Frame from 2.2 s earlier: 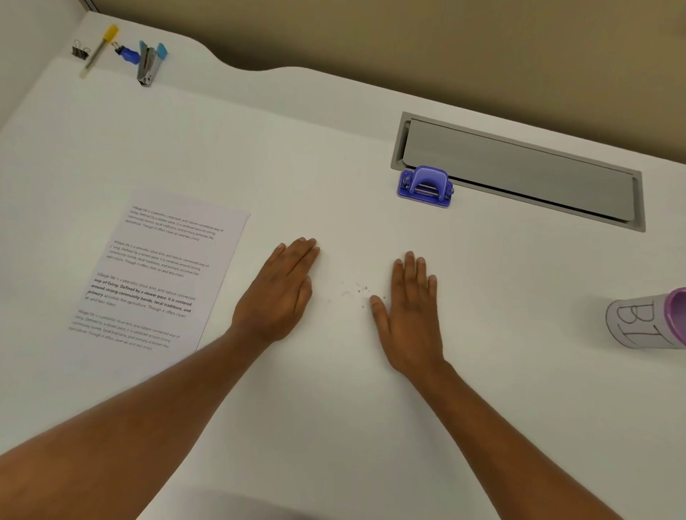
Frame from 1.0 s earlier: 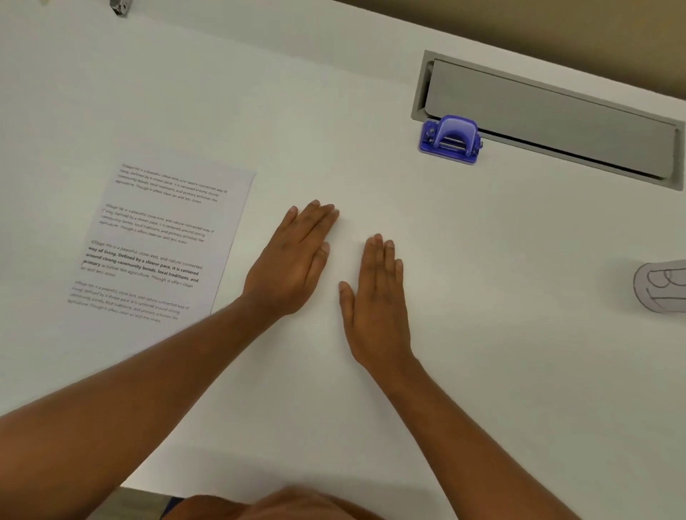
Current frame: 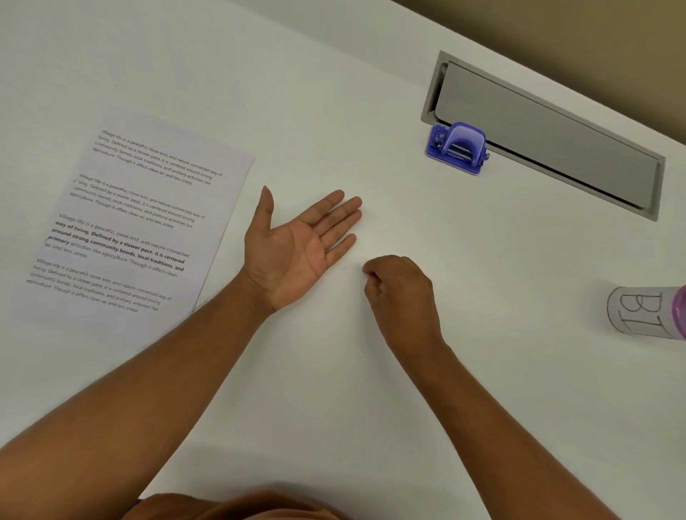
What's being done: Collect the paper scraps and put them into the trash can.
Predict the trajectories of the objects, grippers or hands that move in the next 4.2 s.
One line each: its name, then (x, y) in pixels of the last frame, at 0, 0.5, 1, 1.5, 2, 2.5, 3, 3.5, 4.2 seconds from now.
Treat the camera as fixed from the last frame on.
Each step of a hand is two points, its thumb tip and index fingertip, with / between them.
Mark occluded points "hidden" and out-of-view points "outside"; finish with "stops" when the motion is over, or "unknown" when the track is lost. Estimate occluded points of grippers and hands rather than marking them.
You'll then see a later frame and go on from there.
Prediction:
small white paper scraps: hidden (306, 264) (316, 263) (303, 243) (295, 239) (301, 246) (307, 249) (311, 259) (289, 230)
left hand: (280, 187)/(345, 202) (304, 203)/(361, 213) (313, 207)/(363, 212) (299, 190)/(348, 193) (289, 186)/(338, 191) (295, 192)/(344, 196) (299, 194)/(349, 199) (315, 201)/(365, 206) (284, 175)/(336, 177)
right hand: (378, 282)/(369, 271) (317, 262)/(317, 253) (331, 254)/(335, 234) (368, 291)/(401, 255) (346, 283)/(356, 247) (367, 300)/(353, 271) (363, 287)/(355, 283) (323, 249)/(326, 239) (371, 294)/(379, 271)

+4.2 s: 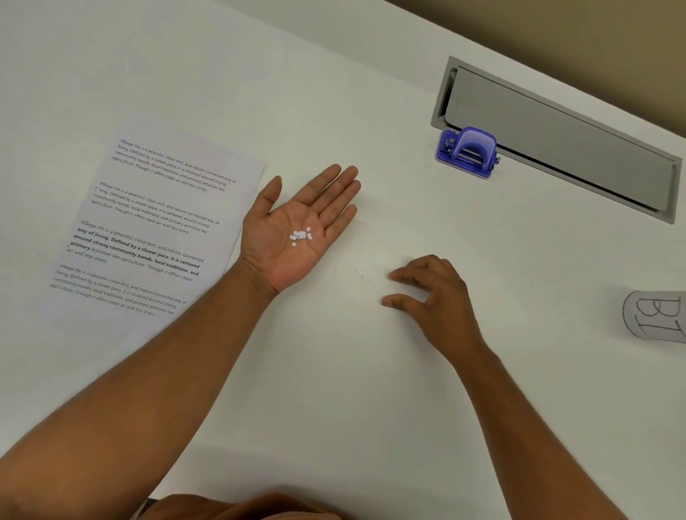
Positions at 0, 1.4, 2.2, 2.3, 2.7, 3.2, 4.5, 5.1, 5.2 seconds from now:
small white paper scraps: (300, 235) (329, 264) (318, 251) (309, 245) (302, 241) (308, 247) (278, 244) (407, 300) (443, 307)
left hand: (296, 180)/(347, 182) (331, 208)/(380, 215) (318, 198)/(367, 201) (308, 191)/(356, 192) (300, 187)/(348, 188) (307, 195)/(353, 196) (275, 189)/(326, 188) (420, 222)/(483, 232) (461, 229)/(523, 244)
right hand: (382, 298)/(390, 275) (349, 273)/(343, 276) (397, 262)/(399, 258) (397, 278)/(397, 272) (370, 281)/(369, 269) (372, 279)/(370, 281) (438, 275)/(432, 267) (496, 336)/(487, 319) (530, 359)/(522, 343)

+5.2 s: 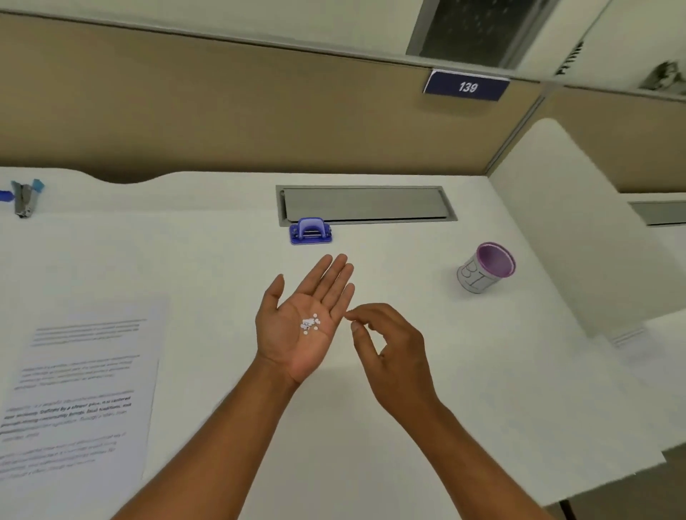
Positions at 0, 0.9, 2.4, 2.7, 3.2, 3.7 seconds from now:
small white paper scraps: (310, 324) (485, 249) (491, 239) (492, 240) (490, 241) hidden
left hand: (292, 273)/(335, 266) (482, 207)/(500, 214) (490, 195)/(504, 201) (491, 194)/(503, 197) (492, 193)/(503, 197) (492, 193)/(500, 192)
right hand: (360, 324)/(349, 316) (533, 248)/(522, 242) (510, 251)/(501, 233) stops

